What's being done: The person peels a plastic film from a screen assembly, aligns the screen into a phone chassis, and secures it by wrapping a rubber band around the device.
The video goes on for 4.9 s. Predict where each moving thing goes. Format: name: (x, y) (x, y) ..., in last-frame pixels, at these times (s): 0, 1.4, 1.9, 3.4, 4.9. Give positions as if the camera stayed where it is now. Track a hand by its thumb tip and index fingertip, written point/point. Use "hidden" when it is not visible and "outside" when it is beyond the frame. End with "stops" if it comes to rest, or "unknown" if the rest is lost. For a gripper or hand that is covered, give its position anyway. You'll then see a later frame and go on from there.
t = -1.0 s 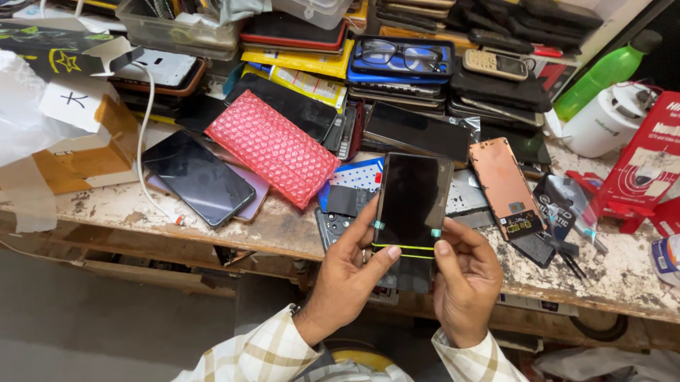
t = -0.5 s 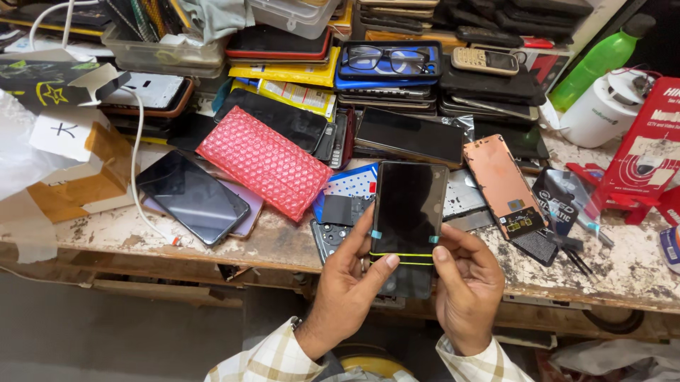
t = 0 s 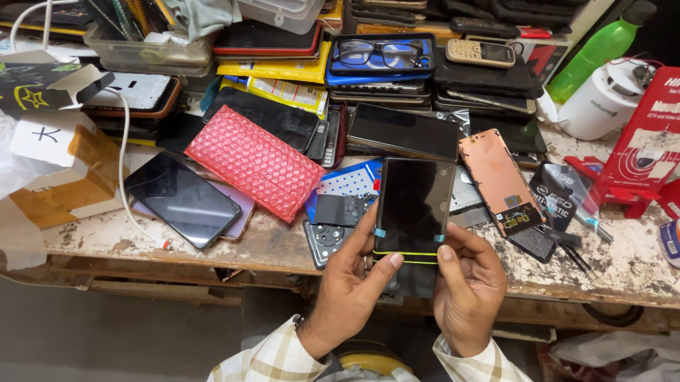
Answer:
black phone with yellow rubber band: (410, 226) (414, 230) (417, 234) (416, 232) (407, 274)
left hand: (396, 260)/(378, 202) (398, 263)/(382, 205) (401, 269)/(384, 210) (401, 267)/(385, 207) (379, 310)/(378, 246)
right hand: (444, 250)/(453, 227) (448, 255)/(455, 233) (451, 262)/(460, 238) (449, 257)/(461, 235) (459, 224)/(453, 226)

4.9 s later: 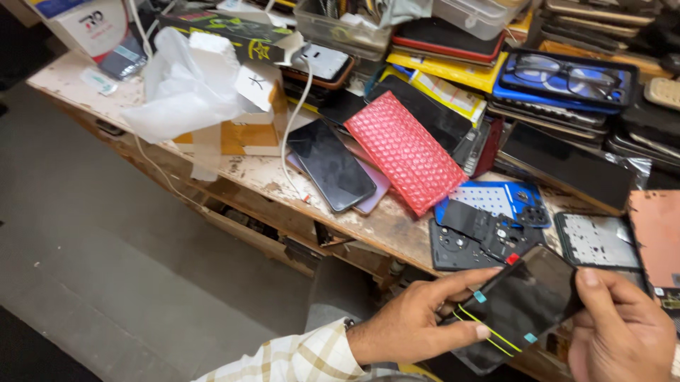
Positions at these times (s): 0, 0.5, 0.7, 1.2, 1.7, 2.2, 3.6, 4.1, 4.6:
black phone with yellow rubber band: (513, 310) (508, 246) (498, 258) (470, 292) (466, 301) (465, 303) (458, 297) (489, 196) hidden
left hand: (486, 333)/(501, 270) (478, 271)/(481, 254) (460, 253)/(465, 243) (456, 275)/(458, 258) (459, 282)/(463, 267) (451, 276)/(461, 261) (454, 275)/(457, 260) (451, 217)/(456, 192) outside

